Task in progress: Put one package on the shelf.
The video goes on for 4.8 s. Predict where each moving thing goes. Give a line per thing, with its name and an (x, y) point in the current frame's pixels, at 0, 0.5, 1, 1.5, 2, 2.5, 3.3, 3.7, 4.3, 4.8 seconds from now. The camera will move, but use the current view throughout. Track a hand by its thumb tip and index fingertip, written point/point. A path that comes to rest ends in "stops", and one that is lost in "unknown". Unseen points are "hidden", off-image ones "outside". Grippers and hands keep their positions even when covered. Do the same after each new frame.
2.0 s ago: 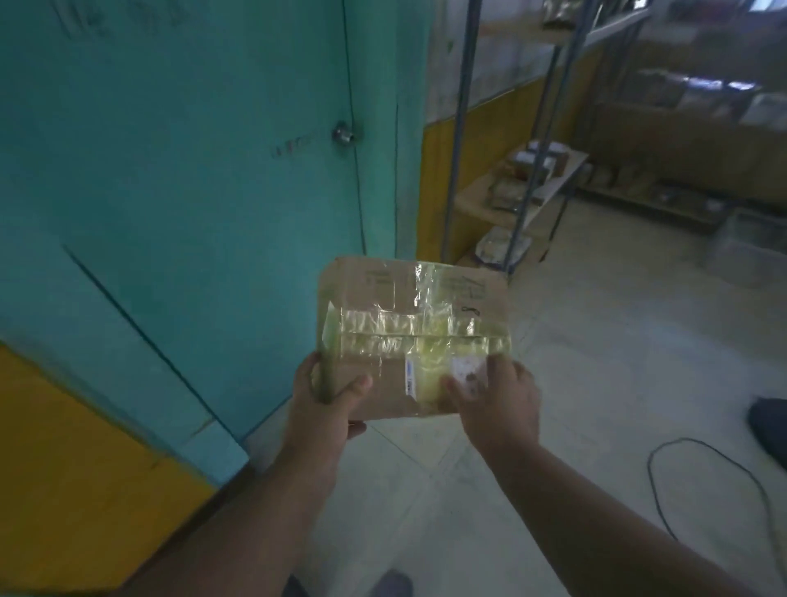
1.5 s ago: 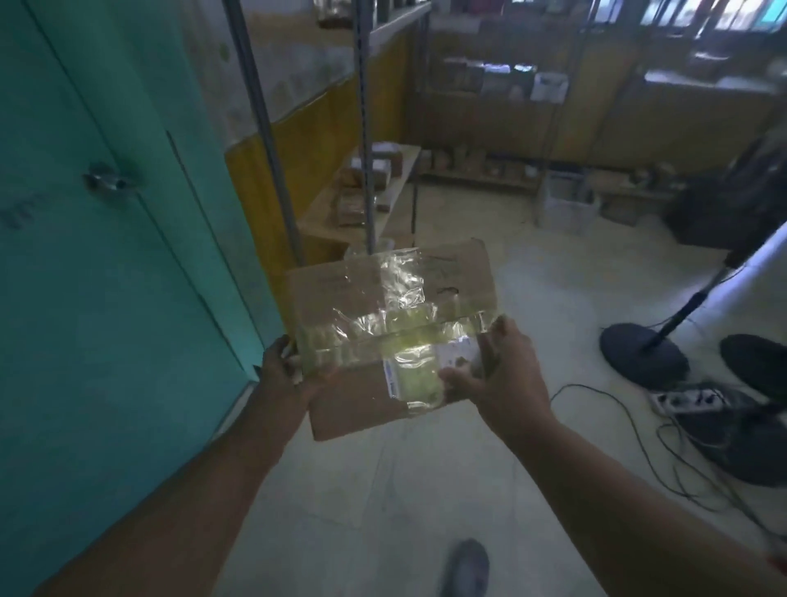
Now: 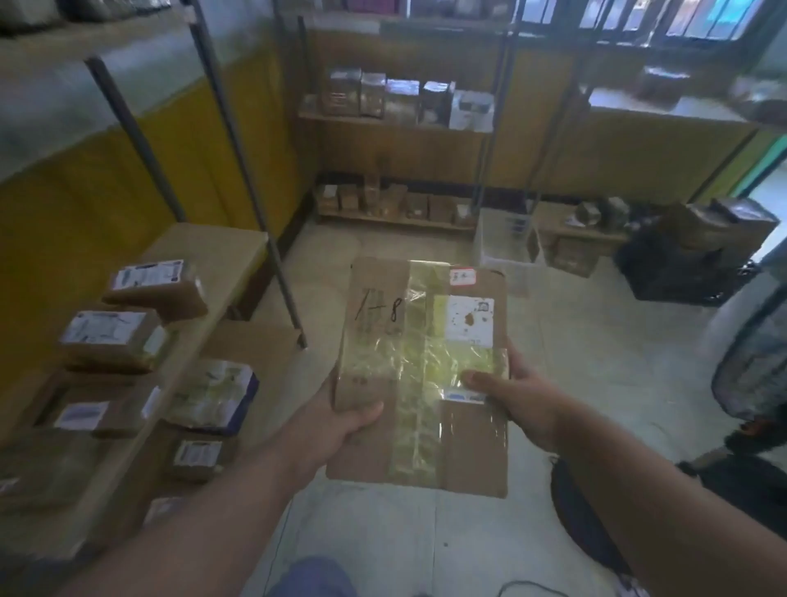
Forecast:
flat cardboard box with yellow tape: (421, 374) (378, 215) (371, 193) (339, 244) (283, 306) (251, 318) (256, 329) (255, 327) (255, 327) hidden
left hand: (384, 407)/(373, 376) (362, 245)/(347, 240) (363, 229)/(346, 236) (345, 284)/(306, 281) (298, 337)/(263, 339) (262, 338)/(230, 336) (253, 348)/(243, 346) (286, 383)/(277, 391) (370, 501)/(358, 538) outside
right hand: (462, 381)/(470, 339) (396, 227)/(418, 180) (378, 211)/(367, 176) (341, 258)/(323, 241) (292, 316)/(277, 300) (255, 321)/(247, 310) (255, 331)/(246, 324) (275, 363)/(259, 359) (320, 489)/(270, 515) outside

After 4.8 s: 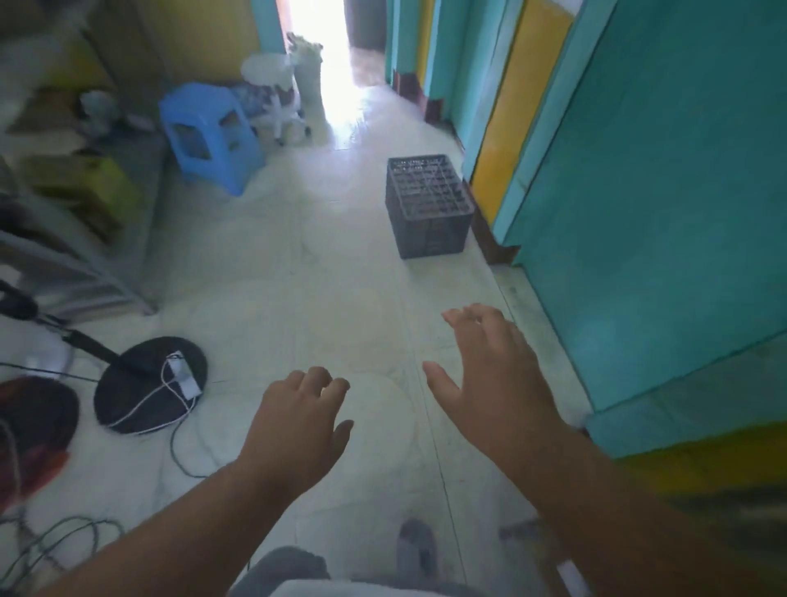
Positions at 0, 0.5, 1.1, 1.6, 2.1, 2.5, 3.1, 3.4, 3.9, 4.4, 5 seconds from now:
brown box with blue-cornered label: hidden hidden hidden (434, 168) (434, 168) (434, 168) (435, 167) (435, 173) (424, 97) (426, 29) (418, 10)
left hand: (342, 437)/(334, 404) (310, 188)/(305, 172) (331, 58)/(327, 51) (364, 6)/(368, 1) (398, 11)/(406, 12) (411, 66)/(418, 69) (421, 154)/(427, 153) (424, 157)/(426, 158) (415, 77)/(415, 82) outside/(420, 11) outside
right hand: (428, 360)/(448, 310) (374, 112)/(391, 89) (373, 11)/(382, 1) outside outside (431, 56)/(442, 60) (438, 155)/(449, 156) (439, 159)/(449, 159) (436, 69)/(433, 82) outside/(433, 7) outside

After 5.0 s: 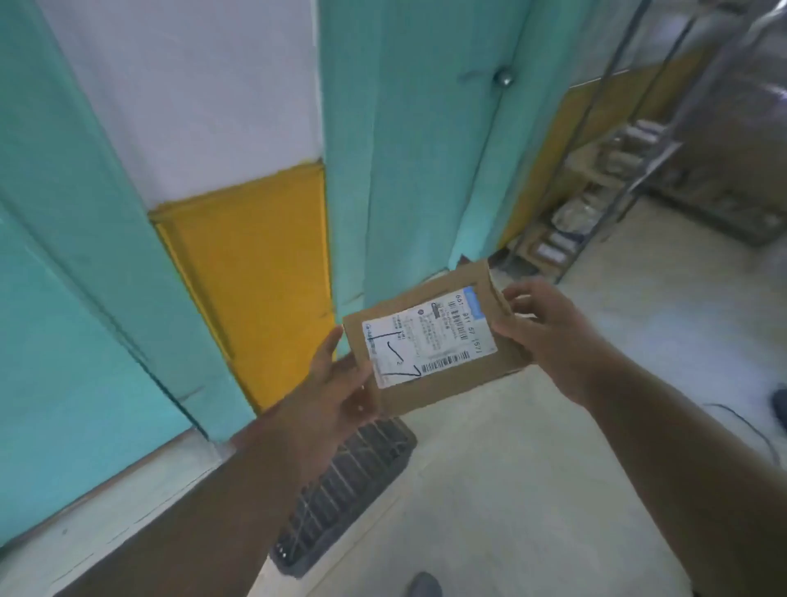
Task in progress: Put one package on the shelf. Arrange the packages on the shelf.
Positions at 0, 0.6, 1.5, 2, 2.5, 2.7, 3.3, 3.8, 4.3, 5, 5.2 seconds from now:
brown box with blue-cornered label: (433, 338) (650, 238) outside outside (781, 124) (754, 118) (682, 122) (661, 132) stops
left hand: (375, 368)/(353, 326) (631, 245)/(608, 249) (768, 160)/(764, 154) outside (782, 116)/(768, 115) (751, 109)/(737, 108) (698, 119)/(684, 116) (698, 133)/(685, 129) (729, 132)/(716, 127) outside outside
right hand: (488, 322)/(495, 308) (673, 238)/(717, 206) outside outside outside (779, 117)/(778, 104) (702, 119)/(696, 113) (683, 123)/(676, 120) (751, 101)/(741, 92) outside outside

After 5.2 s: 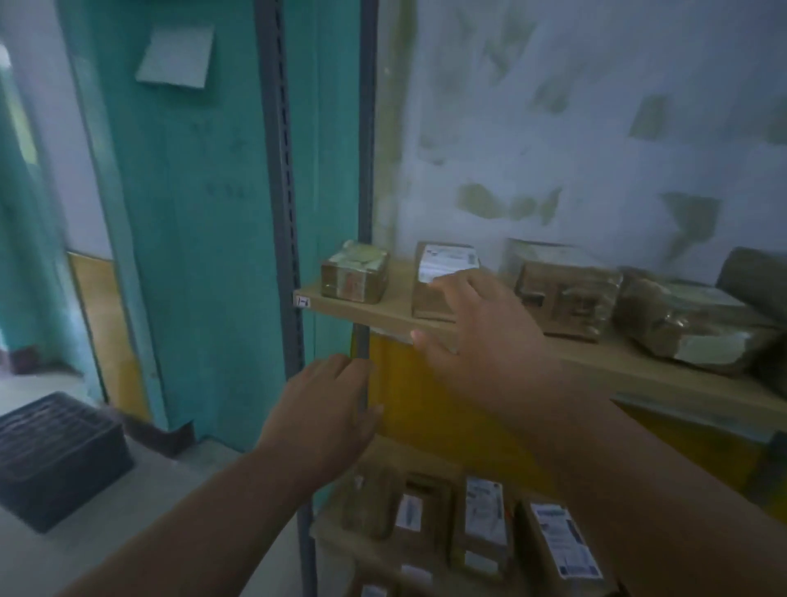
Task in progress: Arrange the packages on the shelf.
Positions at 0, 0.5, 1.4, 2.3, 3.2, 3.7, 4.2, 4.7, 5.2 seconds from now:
small taped box with pale label: (355, 272) (362, 275) (371, 263) (349, 269) stops
small brown box with white top label: (443, 278) (443, 278) (443, 278) (426, 273) stops
medium taped box with dark print: (563, 289) (563, 289) (563, 289) (563, 289) (548, 288) (513, 284) (512, 284) (525, 294) (525, 294)
crumpled taped parcel marked 1-6: (695, 322) (695, 322) (695, 322) (695, 322) (695, 322) (695, 322) (629, 298) (660, 318) (656, 317)
left hand: (383, 402)/(376, 366) (343, 303)/(348, 267) (380, 238)/(391, 231) (402, 243)/(413, 238) (535, 243)/(526, 244) (497, 248)/(496, 245) (521, 242)/(518, 238) (675, 266)/(672, 260) (651, 304)/(640, 302)
right hand: (412, 329)/(426, 283) (370, 248)/(362, 229) (424, 233)/(428, 219) (416, 268)/(428, 249) (560, 276)/(572, 262) (517, 265)/(531, 261) (591, 257)/(599, 248) (701, 322)/(715, 327) (686, 315)/(688, 319)

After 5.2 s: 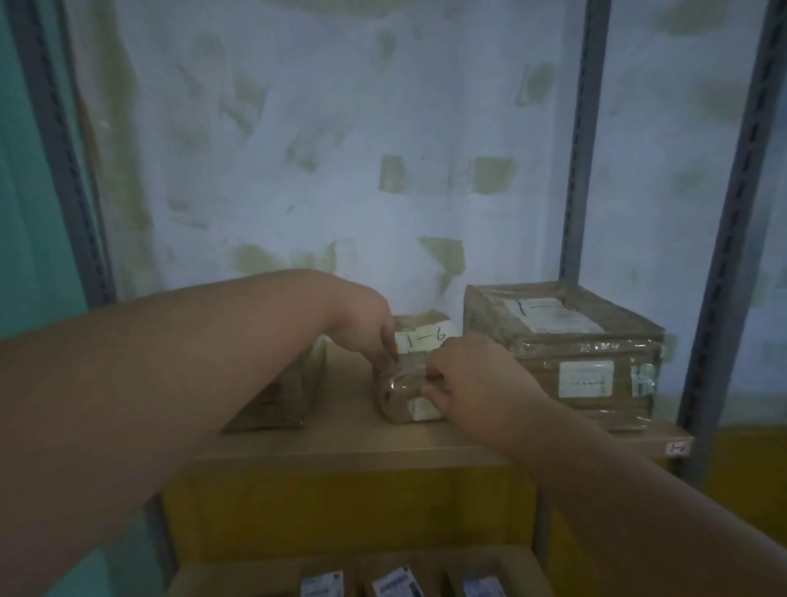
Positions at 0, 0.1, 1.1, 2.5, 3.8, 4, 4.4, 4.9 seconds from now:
brown box with blue-cornered label: (478, 585) (478, 585) (478, 585) (478, 585) (478, 585) (478, 585) (478, 585) outside
crumpled taped parcel marked 1-6: (416, 369) (416, 370) (390, 373) (398, 372) (398, 372) (398, 372) hidden hidden
large tape-wrapped box: (568, 352) (568, 352) (568, 352) (552, 354) (587, 364) (587, 364) hidden hidden
left hand: (396, 367)/(395, 361) (394, 356)/(396, 350) (357, 349)/(369, 334) (490, 330)/(494, 293) outside outside outside outside
right hand: (419, 377)/(427, 375) (420, 375)/(426, 369) (365, 384)/(388, 363) (585, 347)/(582, 313) (522, 560)/(509, 502) outside/(482, 556) outside/(496, 572) outside/(499, 595)

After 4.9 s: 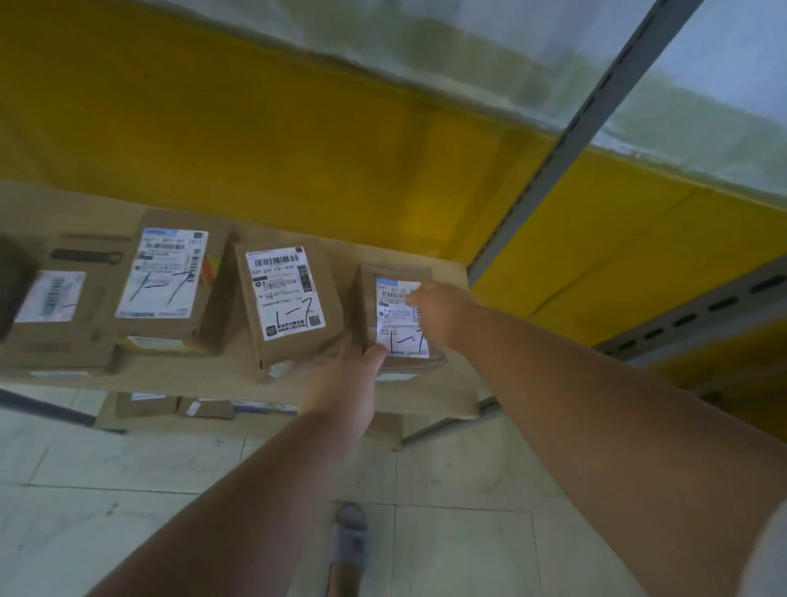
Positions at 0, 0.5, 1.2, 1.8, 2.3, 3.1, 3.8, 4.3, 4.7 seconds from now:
brown box with blue-cornered label: (401, 320) (428, 331) stops
brown box with black-and-white label: (289, 302) (289, 302) (290, 300) (316, 300) stops
labelled box with orange stripes: (172, 281) (172, 281) (172, 281) (172, 281) (172, 281) (187, 285) (180, 284) stops
flat box with wrench print: (64, 305) (64, 305) (64, 305) (64, 305) (64, 305) (64, 305) (64, 302) (77, 294) (81, 282)
left hand: (366, 370)/(383, 341) (386, 374)/(409, 345) (268, 365)/(262, 315) (258, 354)/(285, 306) (266, 356)/(281, 310) (139, 336)/(153, 278) (44, 301)/(73, 268) (52, 266)/(76, 264) (64, 261)/(96, 251)
right hand: (432, 318)/(412, 302) (456, 327)/(441, 317) (322, 299)/(316, 264) (326, 330)/(345, 313) (330, 324)/(344, 302) (185, 300)/(211, 261) (118, 295)/(141, 264) (33, 356)/(77, 338) (61, 343)/(91, 324)

